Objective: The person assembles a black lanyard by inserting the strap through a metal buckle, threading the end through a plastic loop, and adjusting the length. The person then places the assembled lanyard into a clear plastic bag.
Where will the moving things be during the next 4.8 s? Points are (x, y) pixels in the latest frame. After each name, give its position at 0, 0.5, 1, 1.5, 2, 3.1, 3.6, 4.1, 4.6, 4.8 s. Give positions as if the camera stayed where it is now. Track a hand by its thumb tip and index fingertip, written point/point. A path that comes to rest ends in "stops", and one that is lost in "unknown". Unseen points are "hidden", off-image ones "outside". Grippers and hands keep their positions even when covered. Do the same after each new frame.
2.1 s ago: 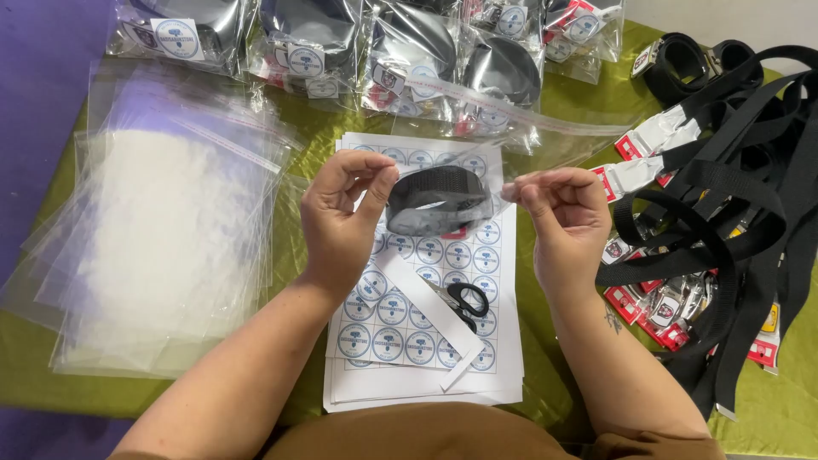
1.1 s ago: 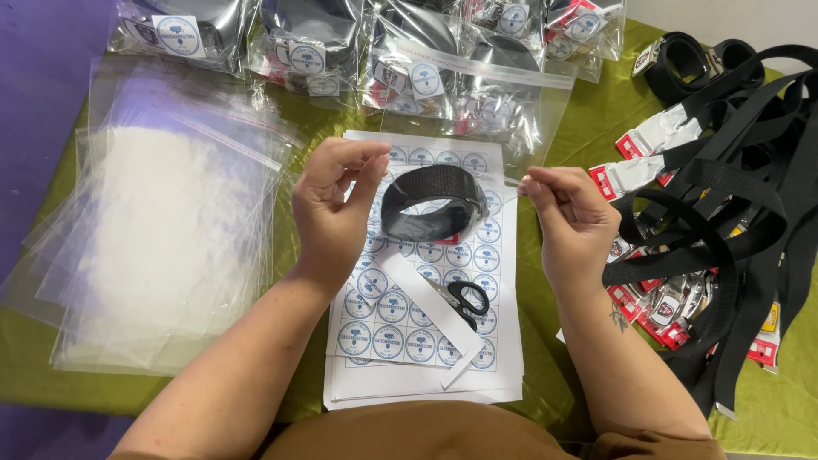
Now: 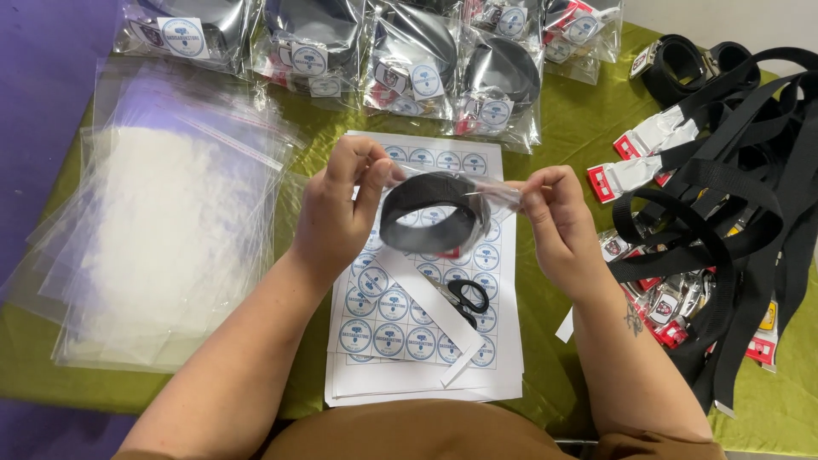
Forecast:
coiled black belt in clear bag: (435, 212) (448, 182) (427, 176) (432, 202) (434, 205) (596, 102) (575, 108) (574, 108) (560, 100) (558, 101)
left hand: (385, 162)/(382, 163) (324, 148)/(437, 148) (371, 156)/(397, 145) (398, 165)/(412, 172) (405, 167)/(415, 180) (378, 163)/(392, 160) (380, 161)/(392, 164) (381, 163)/(395, 167) (382, 167)/(401, 167) (393, 172)/(405, 167)
right hand: (534, 194)/(529, 193) (539, 185)/(537, 180) (526, 200)/(516, 199) (493, 201)/(491, 187) (490, 200)/(475, 193) (631, 94)/(639, 107) (601, 107)/(600, 120) (600, 107)/(600, 121) (564, 89)/(571, 61) (551, 97)/(557, 72)

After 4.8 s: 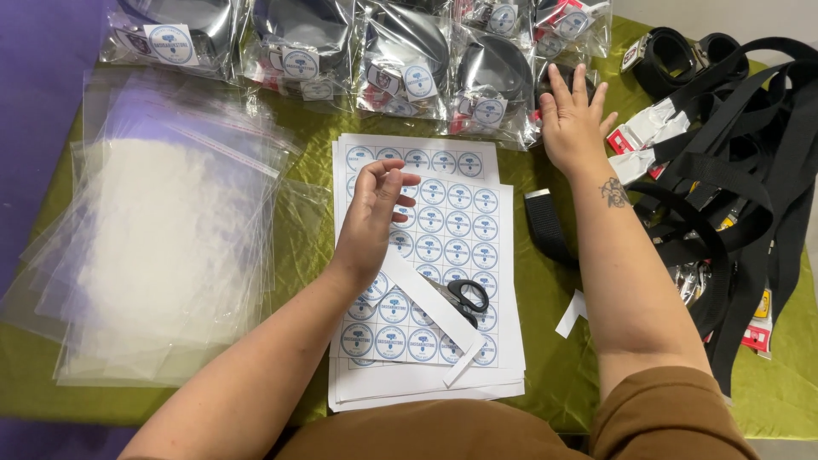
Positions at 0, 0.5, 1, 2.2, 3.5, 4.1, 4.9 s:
coiled black belt in clear bag: (552, 97) (550, 98) (568, 108) stops
black belt with metal buckle: (684, 208) (684, 208) (684, 208) (684, 208) (545, 197) (455, 199) (475, 247)
white paper strip: (432, 299) (432, 299) (446, 317) (451, 229) (473, 227) stops
left hand: (392, 175)/(404, 169) (457, 257)/(452, 226) (436, 279)/(436, 241) (409, 232)/(403, 219) (473, 234)/(482, 225) (417, 184)/(432, 205) (466, 237)/(452, 244)
right hand: (545, 93)/(550, 67) (539, 96)/(544, 70) (642, 81)/(635, 53) (616, 201)/(624, 191) (481, 269)/(489, 238) (442, 285)/(430, 279) (488, 251)/(505, 229)

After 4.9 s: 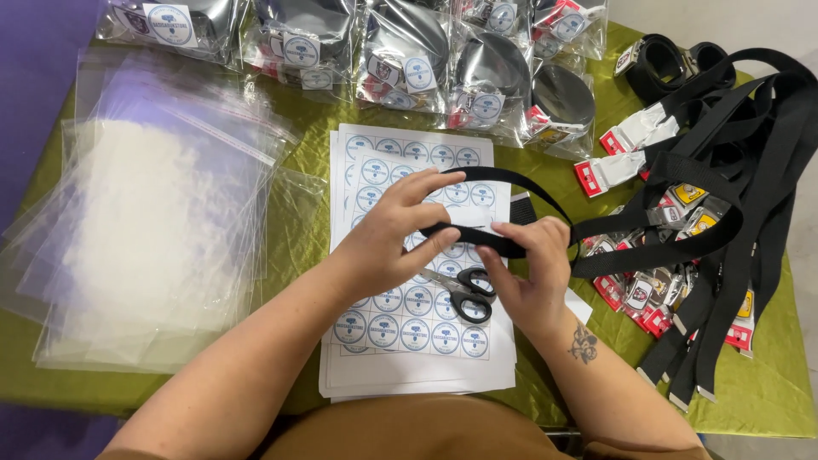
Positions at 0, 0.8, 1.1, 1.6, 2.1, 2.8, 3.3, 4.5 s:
black belt with metal buckle: (467, 235) (383, 189) (395, 153) (433, 187) (390, 196) (374, 162) (358, 146) (345, 156)
left hand: (458, 230)/(444, 237) (314, 141)/(344, 144) (335, 146)/(338, 143) (464, 285)/(465, 229) (457, 317)/(464, 254) (453, 266)/(484, 230) (466, 255)/(465, 227) (465, 264)/(460, 268)
right hand: (479, 246)/(496, 224) (561, 206)/(553, 189) (593, 193)/(580, 170) (584, 212)/(570, 194) (486, 241)/(475, 231) (516, 235)/(516, 207) (485, 263)/(463, 224) (478, 250)/(471, 237)

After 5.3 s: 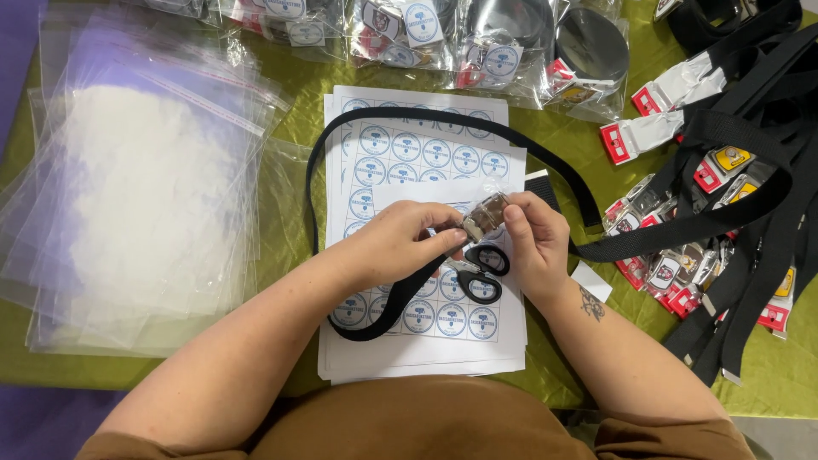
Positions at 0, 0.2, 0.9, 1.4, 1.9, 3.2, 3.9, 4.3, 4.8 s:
left hand: (458, 233)/(469, 231) (453, 229)/(464, 230) (456, 225)/(464, 236) (444, 221)/(453, 217) (453, 221)/(458, 208) (453, 218)/(465, 241) (458, 217)/(448, 266) (461, 232)/(454, 272) (464, 249)/(466, 260)
right hand: (513, 203)/(497, 221) (513, 204)/(496, 216) (510, 204)/(514, 164) (520, 196)/(500, 175) (512, 201)/(501, 177) (470, 227)/(488, 218) (497, 207)/(482, 192) (479, 215)/(475, 208) (532, 185)/(518, 184)

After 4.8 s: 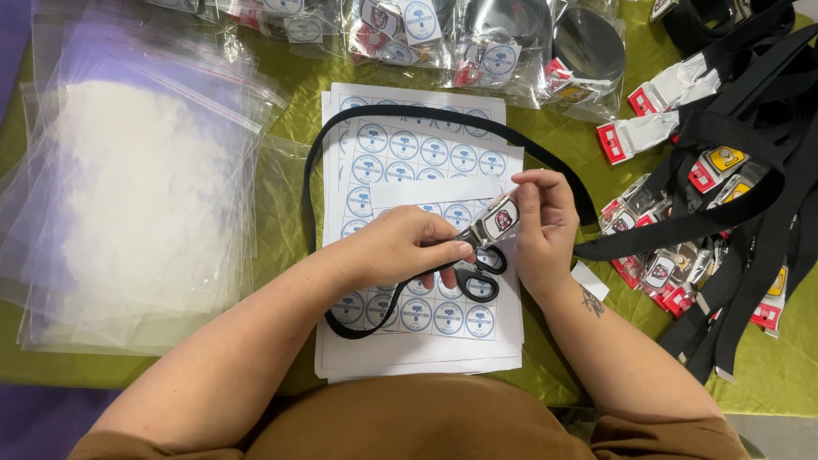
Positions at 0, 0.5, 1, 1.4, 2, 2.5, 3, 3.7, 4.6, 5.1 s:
black belt with metal buckle: (335, 119) (333, 121) (333, 120) (332, 121) (333, 120) (333, 121) (333, 118) (339, 113) (332, 105) (331, 100)
left hand: (464, 246)/(466, 258) (466, 229)/(473, 243) (456, 180)/(453, 238) (463, 218)/(461, 205) (459, 244)/(455, 225) (461, 248)/(461, 240) (460, 246)/(458, 244) (460, 233)/(460, 232) (472, 241)/(465, 225) (468, 244)/(466, 242)
right hand: (532, 183)/(518, 182) (521, 188)/(525, 178) (516, 192)/(518, 184) (514, 199)/(513, 185) (461, 236)/(481, 201) (508, 200)/(511, 190) (520, 185)/(537, 168) (489, 213)/(534, 166) (490, 216)/(529, 164) (497, 202)/(518, 173)

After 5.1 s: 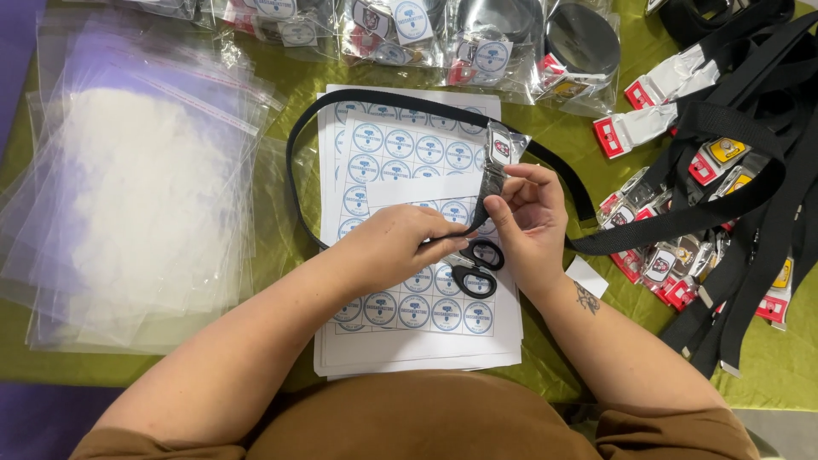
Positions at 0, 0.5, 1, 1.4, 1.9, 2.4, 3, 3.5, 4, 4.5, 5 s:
black belt with metal buckle: (325, 100) (326, 91) (333, 82) (330, 81) (345, 74) (351, 67) (353, 66) (378, 89) (380, 93) (392, 90) (394, 92)
left hand: (463, 238)/(462, 237) (459, 233)/(460, 223) (449, 228)/(458, 228) (461, 234)/(461, 228) (439, 220)/(454, 216) (437, 233)/(468, 229) (439, 235)/(473, 231) (475, 228)/(492, 219) (469, 226)/(456, 232) (467, 227)/(460, 224) (468, 248)/(463, 240)
right hand: (492, 197)/(512, 168) (495, 207)/(512, 179) (489, 216)/(511, 187) (503, 225)/(529, 209) (552, 179)/(578, 163) (514, 195)/(546, 180) (499, 190)/(484, 184) (484, 230)/(477, 222) (471, 237)/(469, 236) (489, 231)/(481, 237) (485, 230)/(494, 255)

